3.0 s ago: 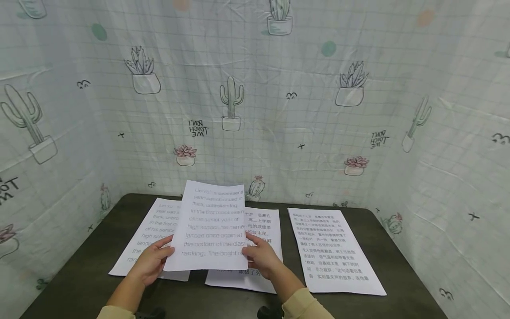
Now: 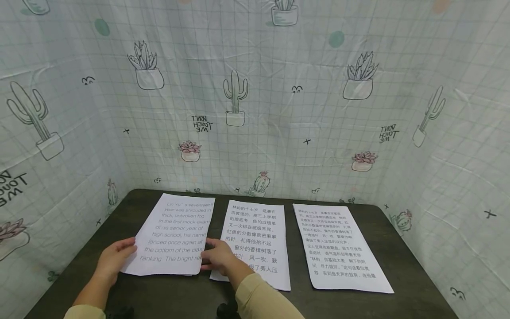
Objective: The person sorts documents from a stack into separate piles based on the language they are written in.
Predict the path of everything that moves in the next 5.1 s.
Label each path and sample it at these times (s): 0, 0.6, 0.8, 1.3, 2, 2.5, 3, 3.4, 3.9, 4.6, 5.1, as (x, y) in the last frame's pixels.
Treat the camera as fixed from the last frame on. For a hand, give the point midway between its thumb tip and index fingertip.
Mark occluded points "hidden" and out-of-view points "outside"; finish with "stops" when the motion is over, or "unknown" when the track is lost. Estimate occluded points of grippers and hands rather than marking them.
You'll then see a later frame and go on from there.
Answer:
left hand: (146, 241) (155, 237) (167, 236) (202, 238) (221, 239) (223, 244) (224, 250) (226, 251) (227, 248) (228, 249) (223, 248)
right hand: (212, 246) (220, 242) (226, 241) (242, 242) (270, 242) (296, 247) (298, 262) (296, 263) (296, 257) (293, 255) (291, 252)

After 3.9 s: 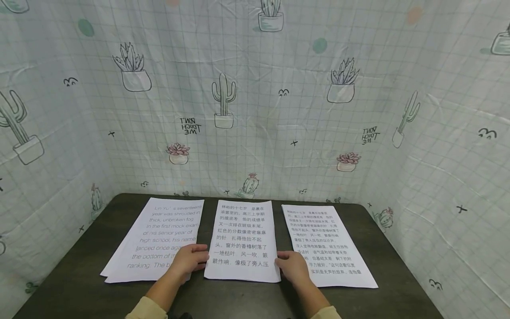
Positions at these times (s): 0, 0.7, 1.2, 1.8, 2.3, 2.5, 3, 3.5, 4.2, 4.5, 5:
white sheet with large Chinese text: (244, 239) (242, 238) (240, 233) (245, 226) (255, 220) (262, 219) (281, 220) (303, 226) (320, 235) (322, 236) (322, 242)
left hand: (217, 251) (218, 251) (213, 250) (219, 243) (231, 236) (238, 235) (256, 237) (277, 243) (297, 253) (301, 255) (304, 258)
right hand: (285, 257) (283, 254) (280, 252) (286, 245) (299, 241) (306, 241) (326, 243) (344, 247) (368, 256) stops

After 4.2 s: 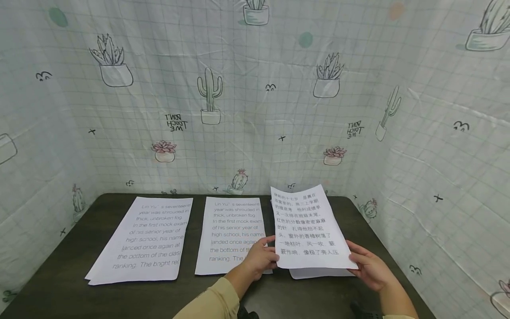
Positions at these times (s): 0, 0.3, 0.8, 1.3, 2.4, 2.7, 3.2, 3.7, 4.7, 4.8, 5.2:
left hand: (287, 247) (290, 249) (293, 251) (295, 251) (283, 244) (271, 239) (246, 231) (214, 226) (210, 243) stops
right hand: (354, 246) (357, 246) (354, 246) (360, 247) (353, 233) (341, 230) (318, 226) (291, 225) (279, 236) (279, 236) (276, 243)

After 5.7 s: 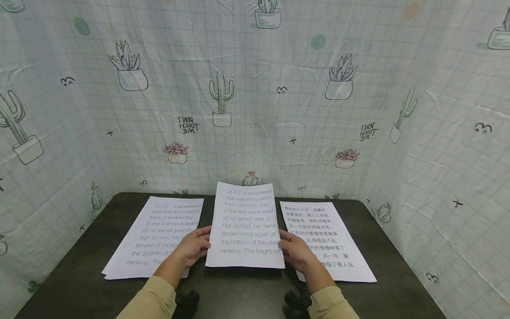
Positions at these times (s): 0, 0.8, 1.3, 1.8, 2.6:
white sheet with English text: (245, 225) (220, 217) (202, 215) (185, 216) (162, 227)
left hand: (221, 236) (195, 230) (177, 231) (157, 232) (131, 239)
right hand: (286, 236) (262, 228) (245, 228) (228, 230) (204, 237)

